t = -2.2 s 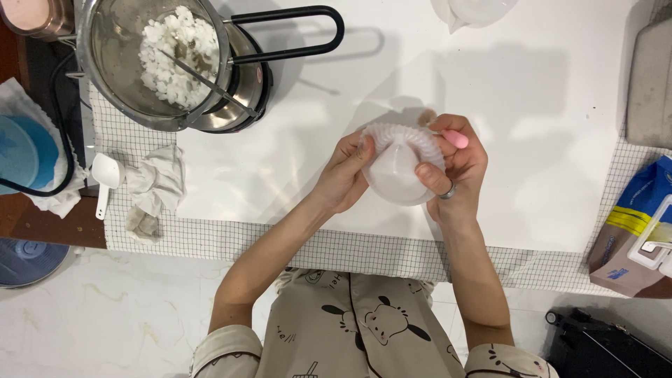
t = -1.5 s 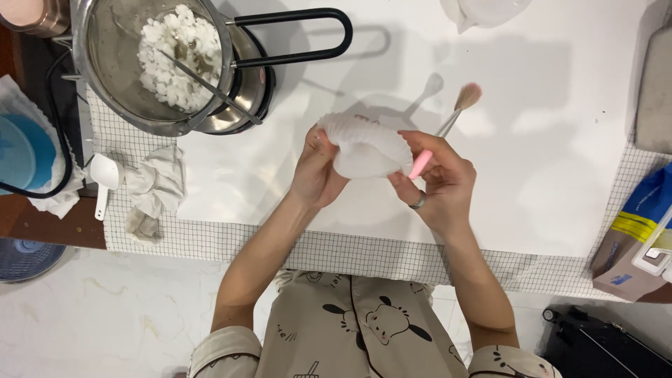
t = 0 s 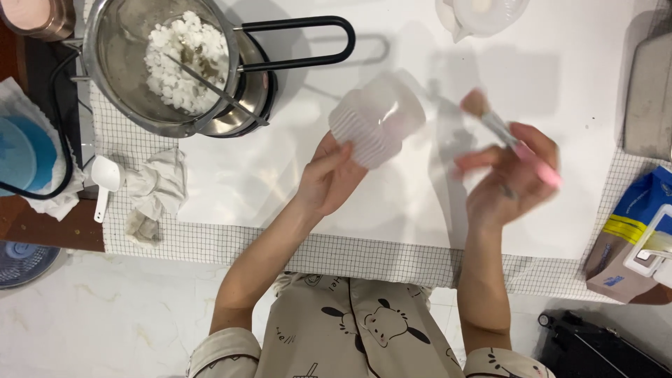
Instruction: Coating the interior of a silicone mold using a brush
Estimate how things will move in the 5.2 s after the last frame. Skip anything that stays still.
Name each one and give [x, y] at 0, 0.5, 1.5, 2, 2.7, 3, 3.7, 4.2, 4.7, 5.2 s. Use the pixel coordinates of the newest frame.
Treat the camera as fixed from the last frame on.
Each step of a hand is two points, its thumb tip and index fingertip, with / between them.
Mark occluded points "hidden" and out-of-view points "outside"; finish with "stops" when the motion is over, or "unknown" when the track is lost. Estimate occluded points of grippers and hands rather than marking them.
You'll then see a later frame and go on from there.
translucent ribbed silicone mold: [377, 121] [401, 142] [387, 137] [378, 122] [383, 150] [384, 166] [388, 153] [373, 136] [367, 140] [376, 141]
pink-handled makeup brush: [510, 140] [455, 189] [451, 174] [408, 190] [439, 195] [467, 166] [430, 179] [429, 196] [452, 178] [465, 155]
left hand: [352, 144]/[366, 110] [384, 165]/[396, 144] [381, 146]/[387, 124] [361, 133]/[368, 116] [377, 169]/[387, 157] [380, 174]/[383, 158] [377, 137]/[383, 122] [361, 121]/[368, 106] [351, 124]/[358, 112] [354, 122]/[368, 108]
right hand: [532, 176]/[519, 141] [459, 206]/[452, 192] [460, 200]/[443, 175] [404, 195]/[405, 188] [453, 198]/[439, 194] [492, 162]/[462, 165] [440, 201]/[426, 181] [436, 194]/[424, 194] [461, 176]/[446, 178] [474, 157]/[455, 154]

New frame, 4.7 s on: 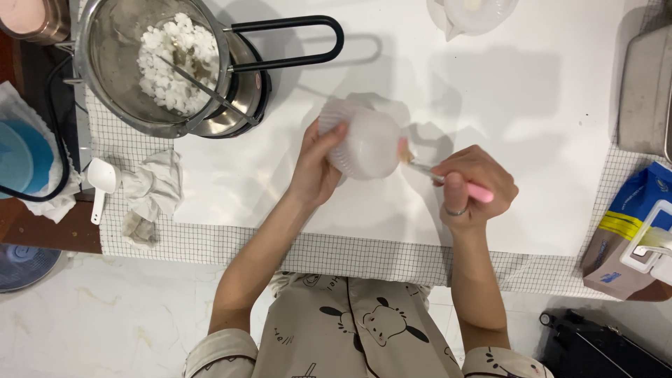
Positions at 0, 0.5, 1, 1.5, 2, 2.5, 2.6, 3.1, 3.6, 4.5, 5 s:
translucent ribbed silicone mold: [360, 140] [369, 140] [379, 141] [385, 139] [378, 128] [368, 117] [364, 114] [354, 107] [353, 111] [357, 110] [361, 106]
pink-handled makeup brush: [444, 176] [457, 153] [391, 174] [381, 184] [424, 184] [389, 184] [378, 209] [375, 210] [398, 191] [389, 214] [397, 208]
left hand: [344, 124]/[352, 113] [347, 122]/[361, 108] [350, 134]/[362, 111] [347, 131]/[362, 102] [326, 124]/[358, 94] [333, 131]/[339, 92] [336, 128]/[334, 90] [329, 120]/[339, 101] [311, 118]/[342, 102] [324, 129]/[350, 108] [323, 131]/[352, 111]
right hand: [452, 175]/[438, 177] [465, 155]/[446, 153] [384, 203]/[384, 183] [384, 211]/[375, 192] [417, 206]/[417, 189] [388, 207]/[386, 191] [380, 216]/[373, 200] [379, 223]/[370, 214] [396, 221]/[391, 203] [392, 218]/[389, 214] [397, 225]/[391, 209]

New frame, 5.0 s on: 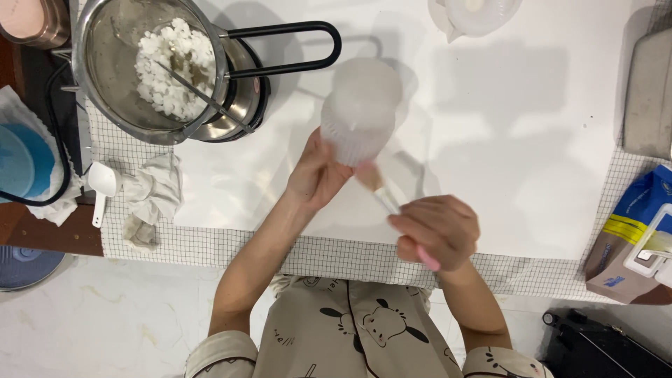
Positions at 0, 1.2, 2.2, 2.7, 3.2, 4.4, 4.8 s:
pink-handled makeup brush: [397, 214] [393, 175] [396, 182] [388, 195] [364, 214] [392, 191] [384, 191]
left hand: [323, 136]/[352, 115] [337, 123]/[369, 105] [337, 124]/[351, 102] [329, 125]/[352, 103] [332, 127]/[343, 109] [338, 127]/[353, 102] [306, 107]/[351, 93]
right hand: [396, 232]/[391, 215] [385, 204]/[387, 183] [389, 201]/[390, 188] [389, 207]/[385, 195] [367, 217]/[362, 212] [383, 202]/[383, 191] [382, 209]/[381, 199]

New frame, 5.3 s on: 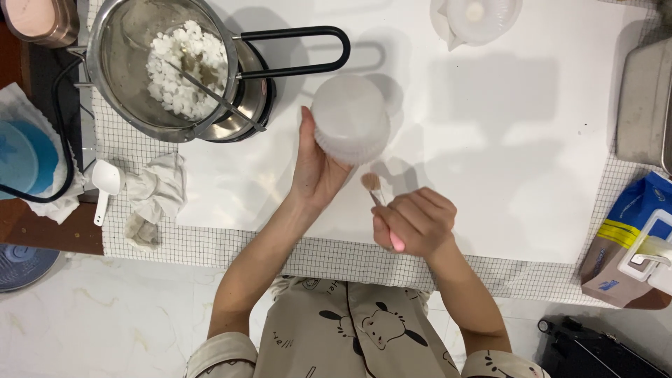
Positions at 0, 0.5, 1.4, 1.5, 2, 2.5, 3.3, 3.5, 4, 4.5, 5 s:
translucent ribbed silicone mold: [351, 119] [347, 122] [345, 111] [350, 113] [345, 110] [357, 112] [371, 108] [384, 126] [373, 111] [405, 146] [411, 156]
pink-handled makeup brush: [383, 211] [404, 217] [428, 176] [416, 164] [395, 173] [401, 188] [400, 189] [412, 182] [439, 182] [432, 174] [461, 175]
left hand: [304, 107]/[348, 94] [315, 115]/[343, 99] [300, 111]/[339, 96] [321, 117]/[342, 101] [311, 99]/[349, 89] [310, 120]/[353, 101] [324, 118]/[366, 103] [360, 155]/[380, 135] [322, 148]/[366, 112] [361, 180]/[412, 148] [389, 172]/[360, 157]
right hand: [379, 213]/[384, 213] [401, 233]/[400, 223] [439, 207]/[421, 184] [418, 193]/[411, 175] [400, 188]/[395, 180] [402, 198]/[393, 194] [401, 207]/[394, 194] [410, 211]/[409, 188] [455, 176]/[436, 185] [369, 182]/[448, 113] [407, 186]/[447, 123]

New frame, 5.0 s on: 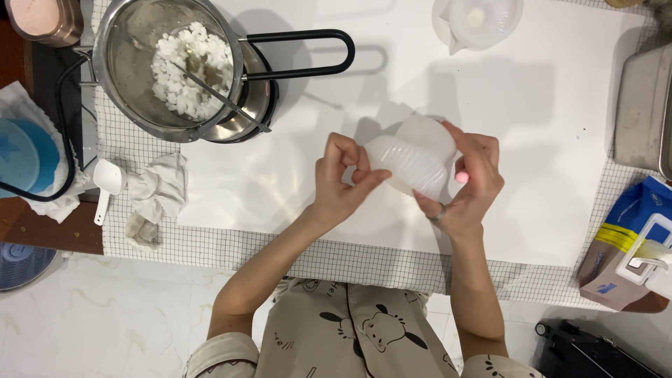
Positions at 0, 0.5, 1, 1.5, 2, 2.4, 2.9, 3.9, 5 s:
translucent ribbed silicone mold: [413, 158] [408, 177] [396, 157] [381, 165] [373, 152] [370, 152] [368, 150] [370, 152] [378, 233]
pink-handled makeup brush: [462, 176] [450, 208] [444, 221] [452, 226] [427, 224] [409, 183] [425, 187] [440, 195] [427, 207]
left hand: [390, 174]/[362, 158] [374, 202]/[377, 144] [374, 172]/[376, 144] [374, 170]/[368, 149] [378, 168]/[365, 158] [379, 156]/[365, 162] [368, 155]/[371, 156] [374, 159]/[371, 145] [382, 223]/[387, 231]
right hand: [408, 188]/[448, 126] [407, 227]/[436, 170] [416, 225]/[421, 173] [498, 251]/[450, 229] [438, 237]/[420, 217] [348, 194]/[409, 129] [383, 190]/[402, 143] [406, 182]/[401, 148] [401, 239]/[395, 215]

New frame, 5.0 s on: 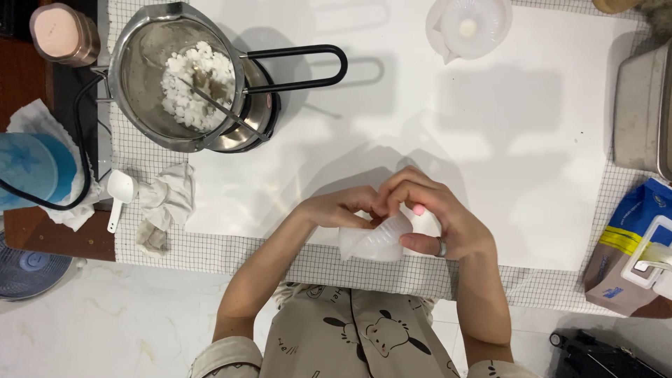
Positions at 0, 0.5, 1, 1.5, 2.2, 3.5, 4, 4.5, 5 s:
translucent ribbed silicone mold: [374, 235] [363, 208] [365, 201] [358, 193] [383, 155] [472, 178] [364, 143] [353, 150] [348, 158]
pink-handled makeup brush: [419, 208] [427, 203] [431, 207] [424, 208] [431, 181] hidden [482, 209] [397, 200] [400, 205]
left hand: [379, 226]/[384, 234] [373, 192]/[380, 204] [368, 176]/[373, 189] [348, 163]/[349, 171] [381, 164]/[383, 161] [394, 179]/[406, 155] [323, 136]/[371, 108] [327, 183]/[350, 108] [304, 178]/[348, 114]
right hand: [394, 239]/[389, 217] [378, 249]/[398, 199] [378, 234]/[401, 196] [384, 213]/[395, 190] [376, 208]/[419, 142] [430, 185]/[457, 177] [465, 207]/[453, 175] [397, 207]/[386, 198] [403, 213]/[394, 211]

